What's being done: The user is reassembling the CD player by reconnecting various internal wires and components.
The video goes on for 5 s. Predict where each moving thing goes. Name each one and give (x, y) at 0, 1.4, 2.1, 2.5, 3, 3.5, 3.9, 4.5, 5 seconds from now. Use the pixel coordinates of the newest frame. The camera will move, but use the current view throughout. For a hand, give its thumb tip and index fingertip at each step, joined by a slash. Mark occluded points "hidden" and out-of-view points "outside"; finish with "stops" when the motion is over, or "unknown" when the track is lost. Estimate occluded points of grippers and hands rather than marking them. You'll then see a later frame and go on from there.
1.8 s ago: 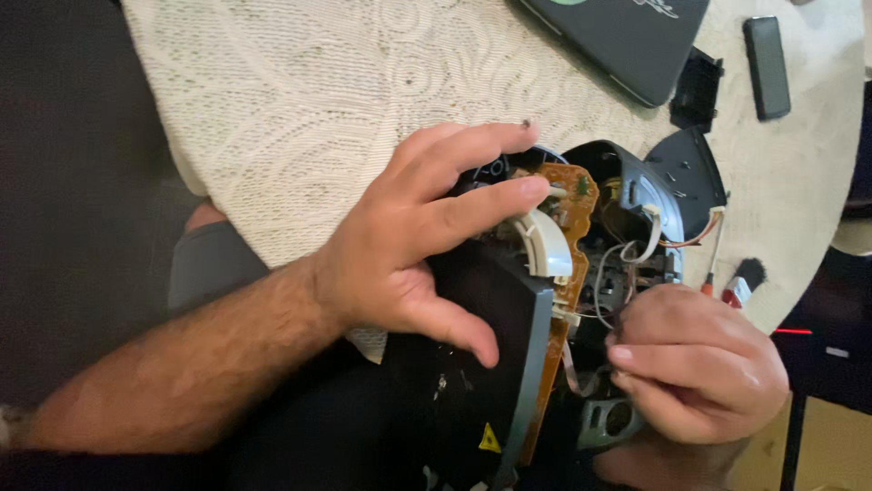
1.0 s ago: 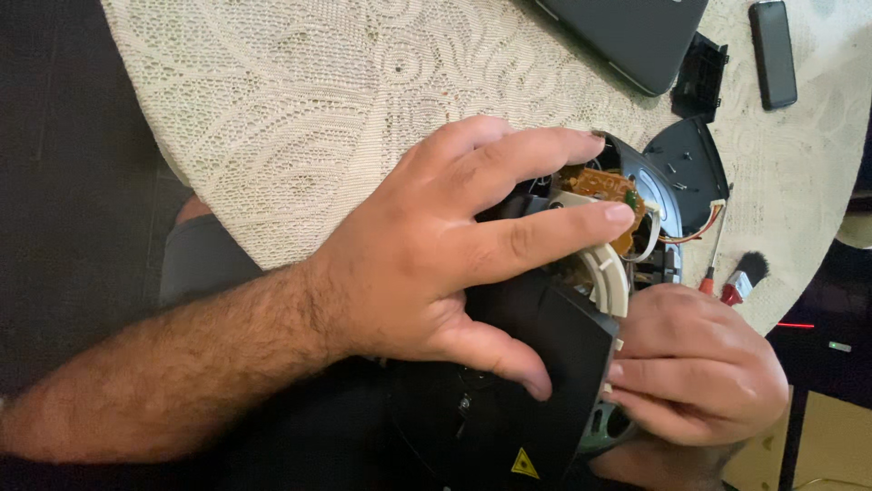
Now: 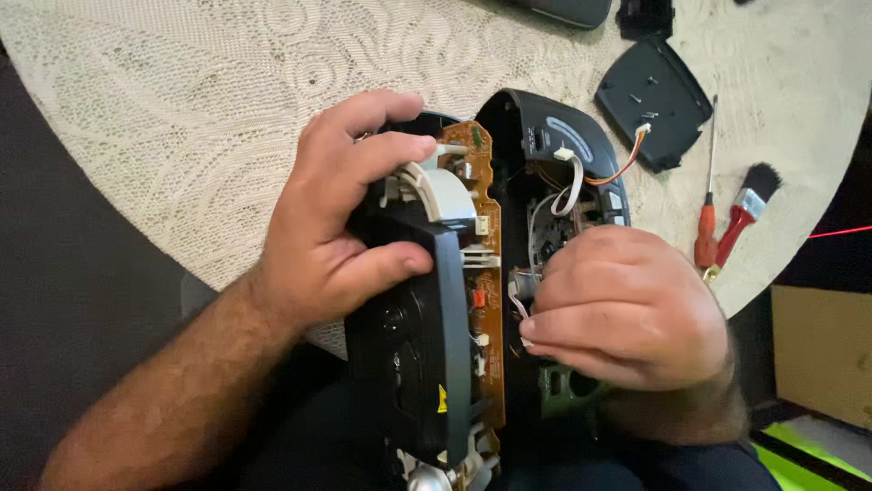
opened black CD player: (470, 300) (439, 293) (452, 297) (448, 299) (464, 296) (451, 293) stops
multicolored wires with white connector: (624, 166) (624, 166) (624, 166) (624, 166) (624, 166) (624, 166) (624, 166) (585, 218) (568, 200)
left hand: (427, 261)/(428, 144) (384, 197)/(368, 155) (337, 240)/(376, 151) (356, 241)/(375, 152) (371, 234)/(386, 151) (360, 209)/(377, 119) (358, 211)/(383, 128) stops
right hand: (526, 349)/(523, 332) (436, 226)/(456, 221) (446, 214)/(469, 223) (449, 208)/(475, 232) (701, 185)/(707, 171) (588, 248)/(602, 181) (551, 197)/(631, 86) (610, 206)/(601, 207) (537, 206)/(568, 189)

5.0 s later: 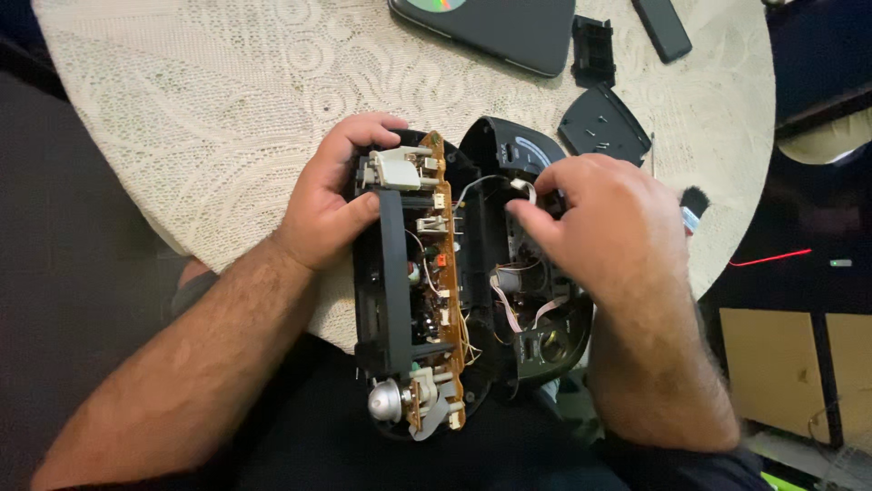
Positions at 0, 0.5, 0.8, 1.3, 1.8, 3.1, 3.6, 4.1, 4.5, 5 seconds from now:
opened black CD player: (447, 273) (442, 273) (443, 274) (445, 274) (447, 269) (464, 274) (471, 276) stops
white ribbon cable with connector: (527, 192) (535, 221) (532, 238) (555, 235) (569, 218) (554, 253) (514, 258) hidden hidden hidden
left hand: (380, 195)/(395, 140) (383, 196)/(399, 145) (383, 202)/(398, 148) (381, 203)/(398, 147) (381, 194)/(399, 146) (418, 220)/(419, 143) (459, 203)/(449, 144) (460, 188)/(450, 142) (464, 189)/(461, 141) (466, 189)/(460, 142)
right hand: (514, 204)/(538, 193) (554, 223)/(551, 223) (543, 234)/(546, 235) (565, 228)/(567, 221) (565, 219)/(568, 223) (564, 249)/(538, 236) (517, 263)/(509, 252) (505, 238)/(504, 258) (497, 201)/(511, 227) (489, 203)/(501, 219)

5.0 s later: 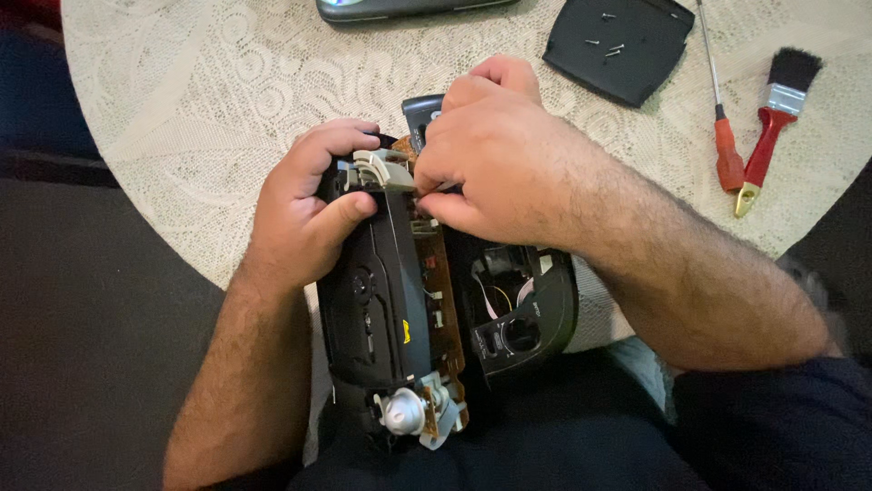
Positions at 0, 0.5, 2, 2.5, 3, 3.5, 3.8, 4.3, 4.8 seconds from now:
left hand: (374, 196)/(373, 142) (380, 196)/(372, 145) (388, 190)/(372, 151) (388, 193)/(369, 150) (394, 190)/(373, 150) (394, 190)/(376, 149) (396, 193)/(377, 149) (375, 197)/(368, 153) (340, 207)/(363, 153)
right hand: (421, 195)/(446, 205) (442, 221)/(455, 226) (470, 243)/(483, 243) (474, 253)/(477, 240) (475, 248)/(478, 243) (478, 246)/(479, 240) (479, 247)/(471, 236) (461, 262)/(444, 247) (473, 218)/(474, 208)

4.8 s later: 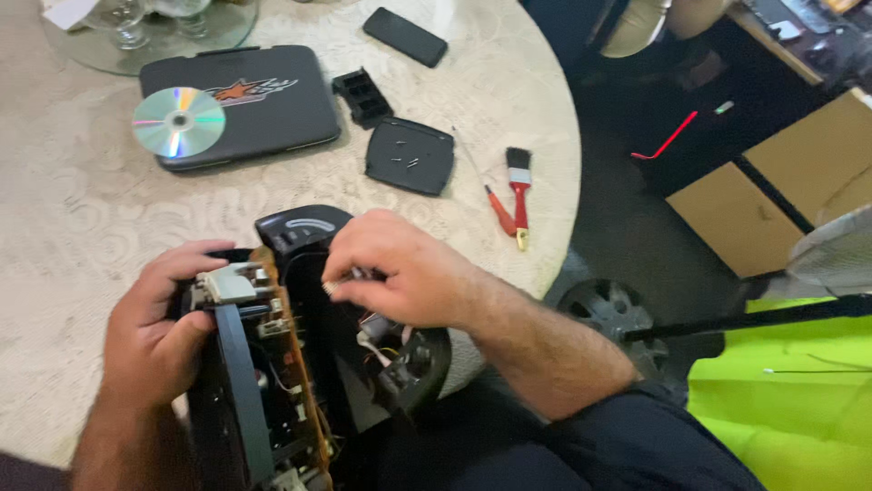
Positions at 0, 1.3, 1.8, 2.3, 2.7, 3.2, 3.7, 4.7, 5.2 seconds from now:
opened black CD player: (293, 361) (254, 362) (255, 362) (255, 364) (255, 362) (257, 360) (253, 363) (258, 358) (267, 361)
multicolored wires with white connector: hidden (313, 255) (334, 261) (343, 260) (327, 261) (303, 265) (298, 272) (296, 258) (257, 272)
left hand: (207, 313)/(222, 266) (142, 303)/(194, 251) (144, 306)/(195, 251) (142, 309)/(195, 252) (145, 308)/(195, 252) (151, 306)/(197, 253) (154, 304)/(200, 252) (153, 304)/(201, 249) (173, 297)/(210, 243)
right hand: (329, 290)/(329, 282) (355, 286)/(338, 284) (363, 269)/(341, 224) (351, 271)/(351, 264) (341, 295)/(344, 284) (333, 305)/(330, 300) (342, 312)/(343, 313) (342, 240)/(340, 219) (294, 289)/(292, 311)

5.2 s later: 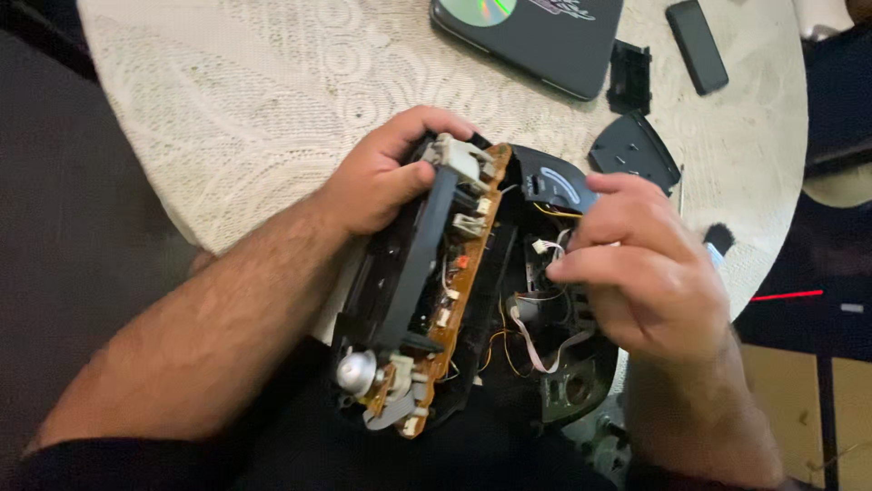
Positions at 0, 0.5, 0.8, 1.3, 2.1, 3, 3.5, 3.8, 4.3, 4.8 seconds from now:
multicolored wires with white connector: (561, 213) (490, 220) (471, 224) hidden hidden (485, 223) (473, 235) (465, 243) (460, 243) (455, 242)
right hand: (590, 257)/(554, 271) (478, 260)/(459, 259) (488, 269)/(464, 262) (521, 252)/(497, 274) (500, 259)/(480, 277) (478, 245)/(471, 261) (475, 247)/(468, 274) (480, 302)/(456, 281) (452, 271)/(443, 275) (455, 280)/(460, 269)

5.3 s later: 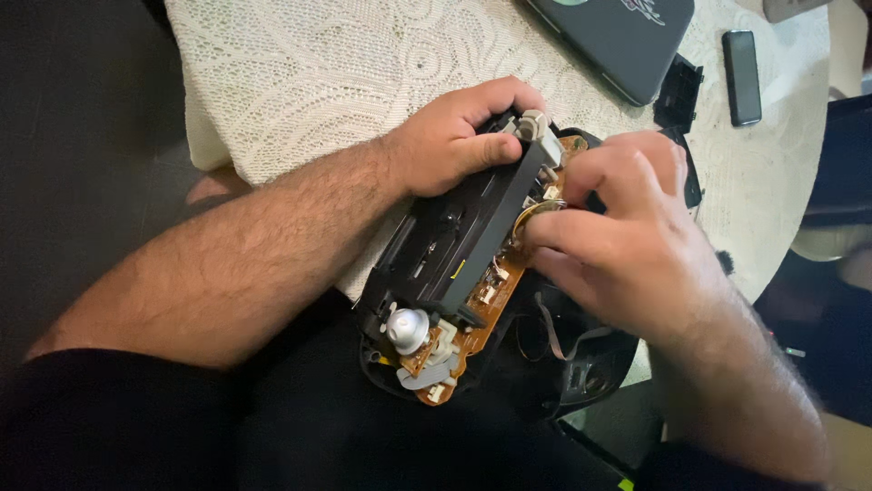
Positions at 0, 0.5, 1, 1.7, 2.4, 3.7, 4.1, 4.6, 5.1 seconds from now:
opened black CD player: (488, 262) (486, 263) (486, 263) (484, 263) (508, 262) (542, 285) (550, 285) (573, 292) (539, 291)
multicolored wires with white connector: (538, 206) (534, 201) hidden hidden (554, 232) stops
white ribbon cable with connector: hidden hidden hidden hidden (602, 246) (602, 241) (616, 248) (629, 258) (555, 220)
left hand: (519, 144)/(543, 120) (518, 146)/(541, 123) (515, 146)/(542, 125) (514, 146)/(542, 125) (507, 144)/(540, 121) (563, 202)/(564, 139) (574, 201)/(565, 138) (563, 196)/(592, 103) (525, 193)/(554, 114)
right hand: (510, 249)/(538, 240) (514, 232)/(534, 235) (508, 234)/(518, 237) (525, 228)/(509, 244) (622, 258)/(629, 234) (616, 229)/(606, 221) (627, 239)/(616, 232) (648, 250)/(628, 243) (567, 224)/(560, 228)

